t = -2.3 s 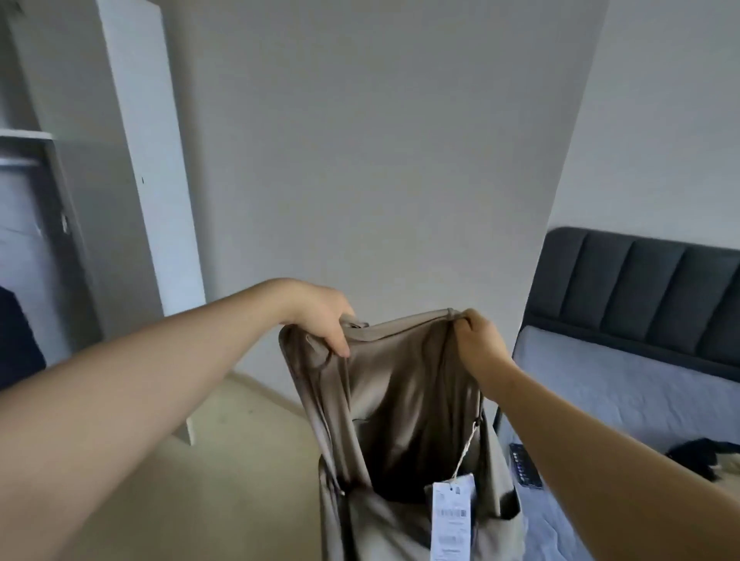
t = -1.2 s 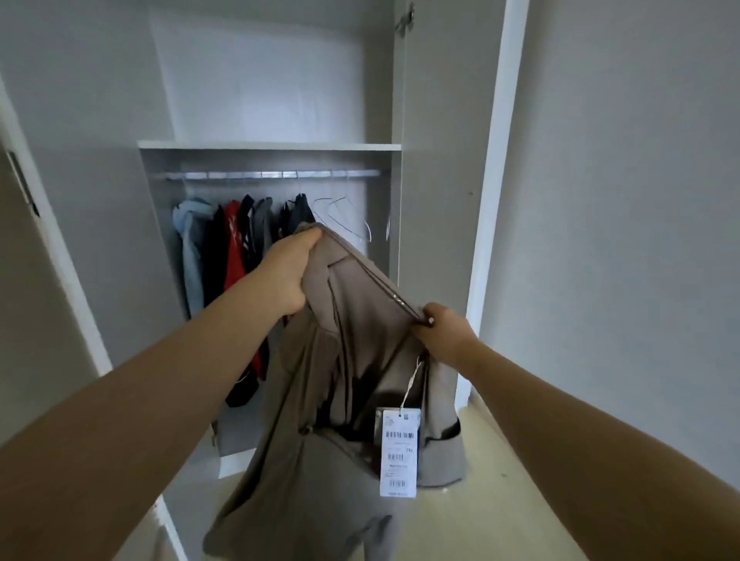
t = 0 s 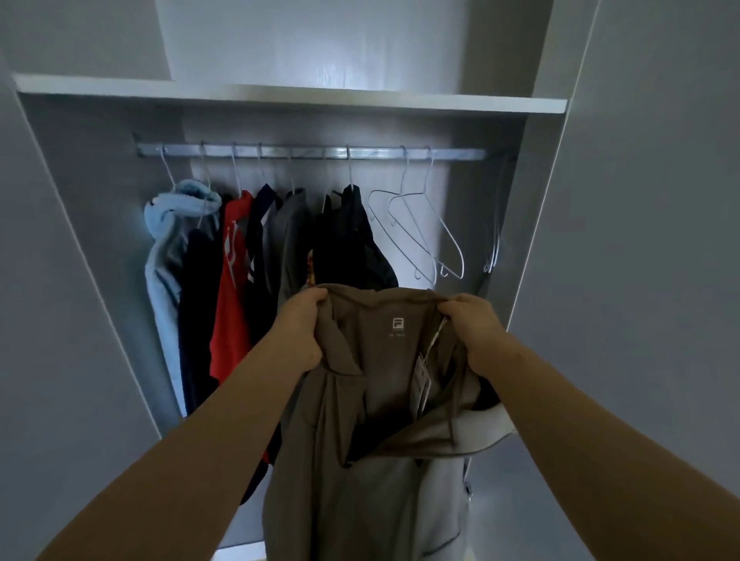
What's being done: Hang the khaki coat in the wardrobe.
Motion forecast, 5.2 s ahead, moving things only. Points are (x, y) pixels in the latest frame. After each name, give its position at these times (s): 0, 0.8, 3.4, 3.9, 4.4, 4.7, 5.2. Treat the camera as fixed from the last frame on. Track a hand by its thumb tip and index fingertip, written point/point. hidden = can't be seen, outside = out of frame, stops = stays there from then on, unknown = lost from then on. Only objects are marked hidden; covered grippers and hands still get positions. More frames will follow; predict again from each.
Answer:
khaki zip-up coat with tag: (376, 434) (396, 324) outside (453, 536) (367, 493) (372, 496) (444, 504)
white wire hanger: (401, 237) (401, 237) (498, 421) (571, 463) (546, 497) (508, 500) (505, 488)
left hand: (333, 294)/(344, 295) (380, 240)/(385, 248) (528, 451)/(532, 456) (450, 368)/(442, 363) (395, 346)/(387, 345) (419, 370)/(413, 362) (470, 400)/(465, 402)
right hand: (442, 309)/(435, 310) (430, 238)/(434, 231) (544, 509)/(540, 490) (608, 422)/(602, 424) (581, 464)/(580, 480) (527, 452)/(523, 460) (528, 411)/(526, 377)

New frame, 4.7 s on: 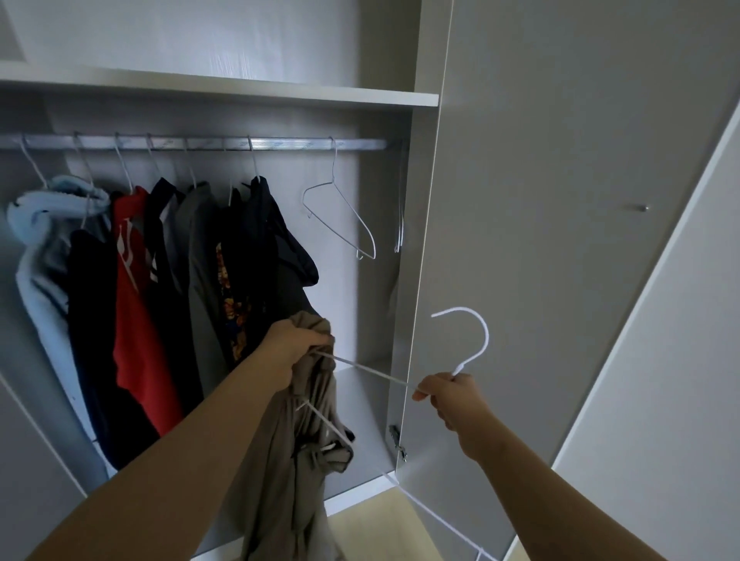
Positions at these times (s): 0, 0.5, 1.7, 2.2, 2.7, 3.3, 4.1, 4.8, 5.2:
khaki zip-up coat with tag: (291, 457) (355, 447) (319, 394) (304, 390) (306, 389) (276, 428) (282, 440) (332, 444) (355, 424)
white wire hanger: (410, 434) (407, 425) (395, 288) (382, 281) (338, 265) (282, 314) (276, 342) (354, 363) (347, 316)
left hand: (327, 339)/(321, 332) (370, 355)/(366, 358) (350, 244)/(328, 260) (335, 233)/(312, 245) (276, 221)/(275, 231) (226, 276)/(195, 288) (210, 305)/(189, 316) (315, 340)/(291, 358) (307, 299)/(282, 318)
right hand: (422, 391)/(417, 398) (419, 357)/(417, 330) (378, 366)/(383, 334) (358, 367)/(340, 348) (390, 394)/(400, 404) (407, 366)/(405, 373) (428, 331)/(428, 347) (398, 295)/(405, 292) (414, 271)/(411, 277)

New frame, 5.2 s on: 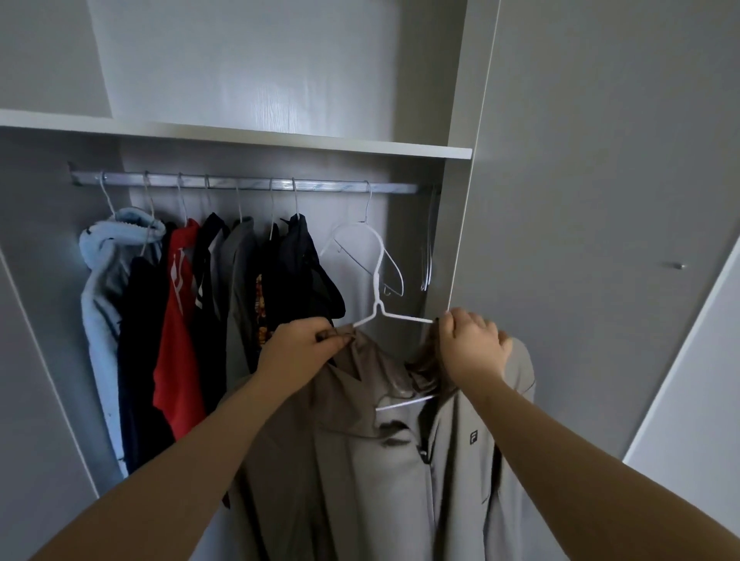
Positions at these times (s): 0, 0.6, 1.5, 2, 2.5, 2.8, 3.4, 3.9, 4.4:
khaki zip-up coat with tag: (387, 463) (342, 456) (371, 471) (332, 452) (364, 464) (400, 474) (432, 457) (403, 370) (374, 318)
white wire hanger: (384, 353) (380, 359) (397, 360) (365, 332) (387, 346) (434, 362) (459, 347) (378, 258) (335, 203)
left hand: (347, 334)/(324, 351) (292, 268)/(300, 261) (366, 329)/(358, 340) (339, 300)/(331, 317) (353, 315)/(367, 306) (376, 318)/(383, 317) (382, 328)/(390, 333) (341, 257)/(349, 260) (315, 220)/(321, 222)
right hand: (449, 313)/(445, 319) (432, 323)/(434, 358) (470, 349)/(458, 335) (415, 312)/(406, 302) (425, 328)/(440, 346) (461, 358)/(477, 368) (466, 358)/(475, 365) (387, 270)/(394, 279) (342, 214)/(349, 221)

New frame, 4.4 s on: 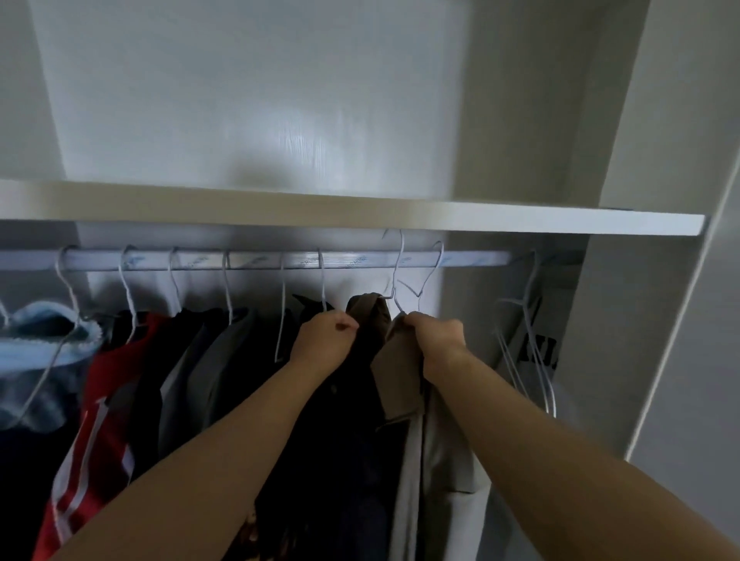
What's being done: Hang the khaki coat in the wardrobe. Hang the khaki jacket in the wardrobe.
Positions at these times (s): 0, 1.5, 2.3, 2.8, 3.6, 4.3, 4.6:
khaki zip-up coat with tag: (428, 440) (380, 513) (380, 513) (380, 513) hidden hidden hidden
white wire hanger: (395, 312) (440, 411) hidden hidden hidden hidden hidden
left hand: (352, 325)/(362, 327) outside unknown
right hand: (399, 315)/(411, 327) outside unknown

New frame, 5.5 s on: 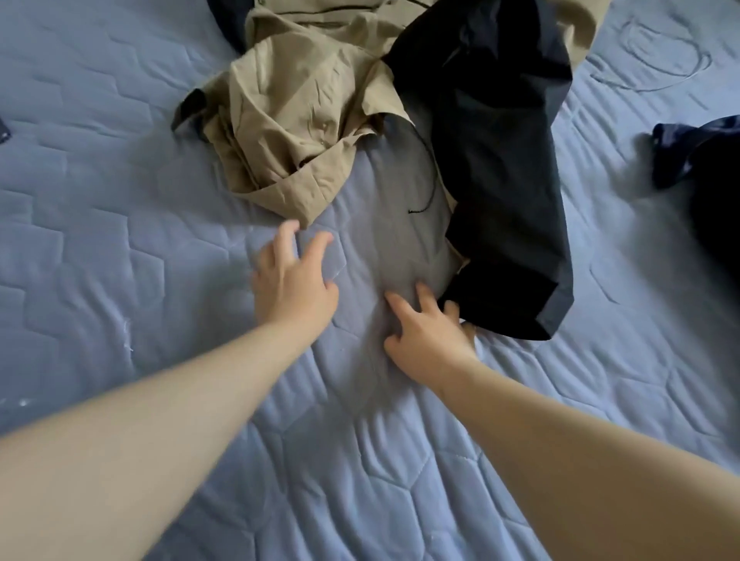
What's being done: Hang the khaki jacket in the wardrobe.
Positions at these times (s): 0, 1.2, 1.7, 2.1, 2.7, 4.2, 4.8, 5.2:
khaki and black hooded jacket: (416, 81) (407, 143) (351, 87) (242, 57) outside hidden hidden hidden
left hand: (319, 278)/(324, 235) outside unknown
right hand: (391, 332)/(387, 288) (301, 427)/(310, 372) unknown

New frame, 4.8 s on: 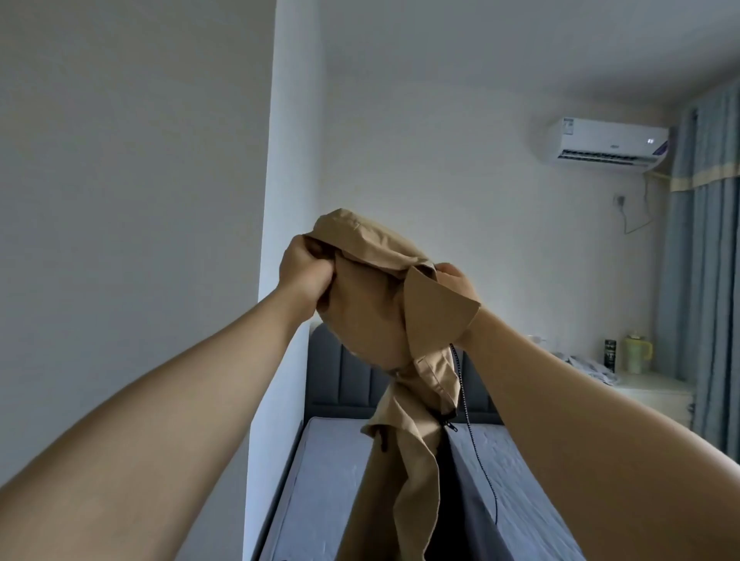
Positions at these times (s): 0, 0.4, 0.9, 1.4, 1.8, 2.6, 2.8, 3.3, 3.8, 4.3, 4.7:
khaki and black hooded jacket: (410, 428) (376, 446) (382, 519) outside outside outside outside outside outside outside outside
left hand: (328, 256)/(330, 242) (297, 259)/(302, 234) (335, 352)/(335, 291) (368, 361)/(363, 317) (392, 413)/(385, 389) (340, 477)/(360, 468) (354, 448)/(370, 461) (378, 431)/(372, 416) (213, 461)/(221, 473) outside outside
right hand: (422, 272)/(420, 266) (423, 291)/(416, 294) (425, 393)/(415, 390) (413, 405)/(414, 416) (436, 379)/(426, 397) (433, 374)/(420, 384) (413, 413)/(412, 431) (429, 450)/(424, 455) (360, 397)/(352, 408) (185, 374)/(178, 403) outside

